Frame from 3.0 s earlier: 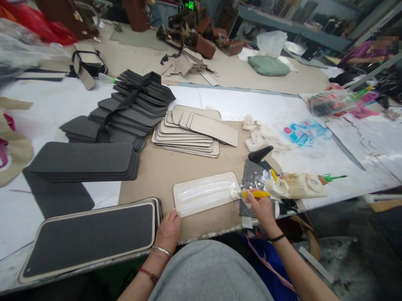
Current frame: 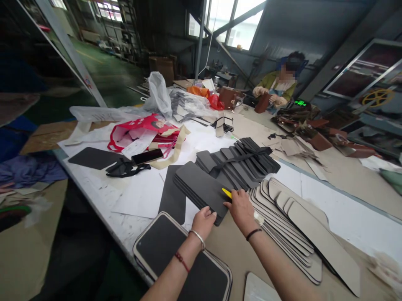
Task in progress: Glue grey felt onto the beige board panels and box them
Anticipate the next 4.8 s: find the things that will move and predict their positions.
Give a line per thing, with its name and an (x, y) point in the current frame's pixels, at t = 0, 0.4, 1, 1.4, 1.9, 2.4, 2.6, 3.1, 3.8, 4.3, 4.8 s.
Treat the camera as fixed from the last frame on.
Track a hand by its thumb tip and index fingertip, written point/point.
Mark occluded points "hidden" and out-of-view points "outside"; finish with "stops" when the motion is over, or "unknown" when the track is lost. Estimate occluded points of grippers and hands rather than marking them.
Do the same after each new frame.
yellow-handled glue brush: (234, 199) (244, 204) (318, 295) outside outside outside outside outside outside outside outside
grey felt sheet: (202, 187) (210, 188) (250, 228) (273, 258) (306, 266) (305, 269) (303, 270) (316, 272) outside outside outside
grey felt sheet: hidden (210, 188) (235, 219) (246, 240) (269, 242) (271, 247) (268, 246) (271, 245) (203, 182) (199, 190) (199, 190)
left hand: (218, 213)/(212, 208) (210, 204)/(206, 207) (249, 234)/(242, 236) (271, 255)/(276, 259) (316, 300)/(293, 270) unknown
right hand: (227, 202)/(232, 197) (237, 203)/(236, 204) (294, 279)/(300, 296) outside outside outside outside outside outside outside outside

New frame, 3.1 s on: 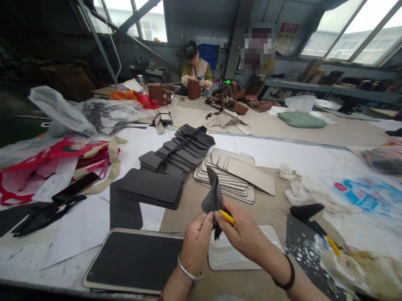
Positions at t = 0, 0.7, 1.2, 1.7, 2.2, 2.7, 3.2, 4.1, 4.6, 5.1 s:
yellow-handled glue brush: (228, 217) (304, 236) (296, 251) (281, 241) (281, 240) (278, 239) (279, 237) (295, 233) (221, 231) (195, 242)
beige board panel: (244, 249) (244, 249) (244, 249) (244, 249) (244, 249) (244, 249) (243, 250) (243, 239) (169, 255) (140, 260)
grey felt sheet: (215, 196) (251, 234) (253, 256) (246, 245) (246, 247) (248, 246) (246, 249) (246, 238) (167, 256) (138, 260)
grey felt sheet: (210, 197) (149, 180) (147, 189) stops
left hand: (216, 215)/(218, 226) (181, 204)/(170, 197) (220, 240)/(217, 249) (212, 234)/(211, 241) (212, 236)/(212, 241) (211, 238)/(207, 236) (213, 240)/(211, 246) (207, 228)/(198, 234) (117, 253)/(103, 264) (102, 244)/(89, 251)
right hand: (218, 216)/(221, 219) (282, 228)/(283, 239) (289, 250)/(286, 252) (277, 241)/(279, 244) (277, 241)/(278, 243) (275, 241)/(276, 242) (276, 242)/(278, 243) (279, 235)/(289, 244) (208, 237)/(218, 242) (180, 250)/(193, 253)

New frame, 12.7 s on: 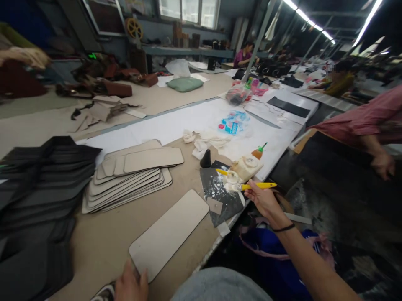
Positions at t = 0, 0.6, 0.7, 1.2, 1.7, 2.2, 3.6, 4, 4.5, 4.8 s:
yellow-handled glue brush: (254, 186) (152, 238) (148, 242) (198, 199) (189, 213) (169, 249) (158, 259) (204, 211) (200, 211) (170, 246)
left hand: (141, 264)/(133, 257) (154, 283)/(157, 266) (153, 282)/(157, 265) (150, 279)/(157, 266) (151, 281)/(158, 264) (152, 287)/(158, 270) (151, 295)/(158, 276) (152, 296)/(157, 280) stops
right hand: (250, 181)/(251, 183) (145, 240)/(151, 237) (139, 244)/(144, 241) (194, 198)/(196, 198) (184, 217)/(185, 216) (168, 247)/(167, 245) (152, 259)/(157, 256) (199, 212)/(204, 211) (195, 214)/(199, 211) (168, 244)/(171, 244)

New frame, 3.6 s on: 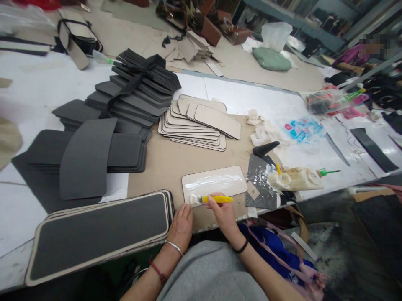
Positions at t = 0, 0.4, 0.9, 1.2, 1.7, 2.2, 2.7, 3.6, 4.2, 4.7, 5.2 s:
yellow-handled glue brush: (211, 200) (252, 190) (255, 188) (219, 197) (203, 178) (254, 170) (206, 181) (263, 179) (259, 178) (253, 177) (251, 187)
grey felt sheet: (85, 157) (85, 157) (85, 157) (85, 157) (85, 157) (85, 157) (85, 157) (85, 157) (90, 147) (147, 156) (220, 178)
left hand: (186, 217)/(192, 210) (188, 218)/(192, 211) (189, 217)/(194, 212) (188, 217)/(193, 212) (191, 208)/(193, 208) (191, 205)/(193, 209) (190, 206)/(192, 210) (192, 206)/(193, 208) (107, 174)/(85, 155) (109, 179)/(122, 155) (202, 200)/(224, 186)
right hand: (209, 197)/(208, 197) (248, 188)/(248, 190) (250, 188)/(250, 188) (221, 195)/(219, 197) (200, 176)/(200, 178) (253, 167)/(251, 169) (205, 179)/(204, 181) (261, 177)/(259, 179) unknown

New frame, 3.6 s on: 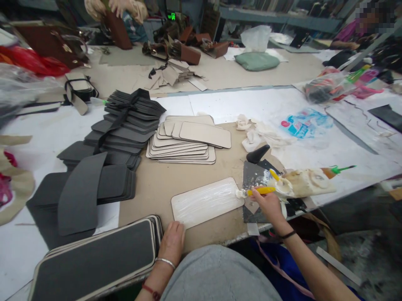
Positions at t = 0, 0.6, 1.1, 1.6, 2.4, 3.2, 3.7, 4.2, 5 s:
yellow-handled glue brush: (256, 191) (244, 193) (230, 195) (234, 206) (339, 188) (242, 188) (239, 186) stops
grey felt sheet: (80, 193) (83, 184) (115, 191) (195, 201) (240, 211) (210, 206) (209, 202) stops
left hand: (182, 230)/(184, 232) (96, 207)/(77, 193) (73, 222)/(79, 199) (167, 231)/(180, 216) (186, 222)/(185, 216) (178, 208)/(179, 214) (177, 203)/(177, 211) (176, 207)/(177, 211) (175, 208)/(176, 212)

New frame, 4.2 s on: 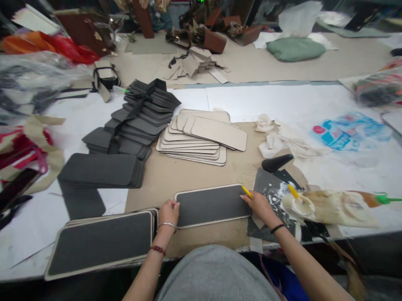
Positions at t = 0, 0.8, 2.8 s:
beige board panel: (212, 206) (212, 206) (223, 209)

